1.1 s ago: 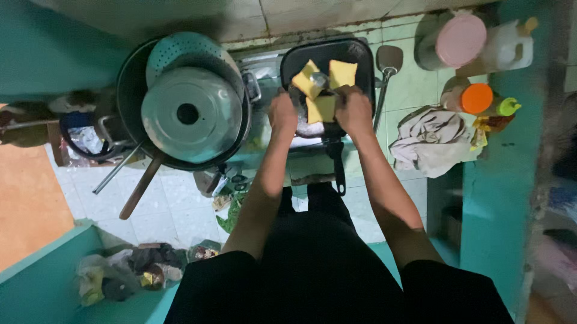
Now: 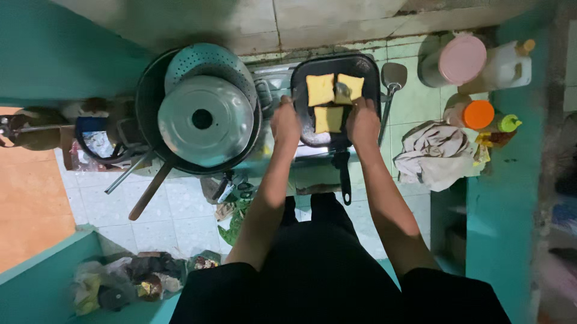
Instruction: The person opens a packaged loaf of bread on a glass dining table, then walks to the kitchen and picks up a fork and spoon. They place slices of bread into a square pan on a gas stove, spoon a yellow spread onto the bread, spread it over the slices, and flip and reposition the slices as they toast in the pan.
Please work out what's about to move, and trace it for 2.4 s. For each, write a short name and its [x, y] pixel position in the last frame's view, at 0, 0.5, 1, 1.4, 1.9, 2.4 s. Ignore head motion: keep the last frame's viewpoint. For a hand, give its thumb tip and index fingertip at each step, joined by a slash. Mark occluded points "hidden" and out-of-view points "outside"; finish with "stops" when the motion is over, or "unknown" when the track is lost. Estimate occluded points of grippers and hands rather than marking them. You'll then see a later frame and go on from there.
metal spoon: [348, 94] [345, 133] [343, 176] [343, 180] [347, 159] [379, 123]
metal fork: hidden [312, 127] [303, 170] [306, 169] [319, 146] [324, 118]
yellow bread slice: [328, 119] [330, 130] [329, 148] [329, 148] [333, 143] [335, 126]
left hand: [292, 109]/[291, 103] [307, 138]/[305, 131] [304, 174]/[302, 167] [305, 173]/[303, 167] [305, 155]/[301, 148] [317, 124]/[315, 123]
right hand: [356, 109]/[356, 104] [354, 146]/[356, 140] [350, 186]/[357, 176] [347, 190]/[350, 182] [354, 169]/[357, 161] [384, 138]/[385, 130]

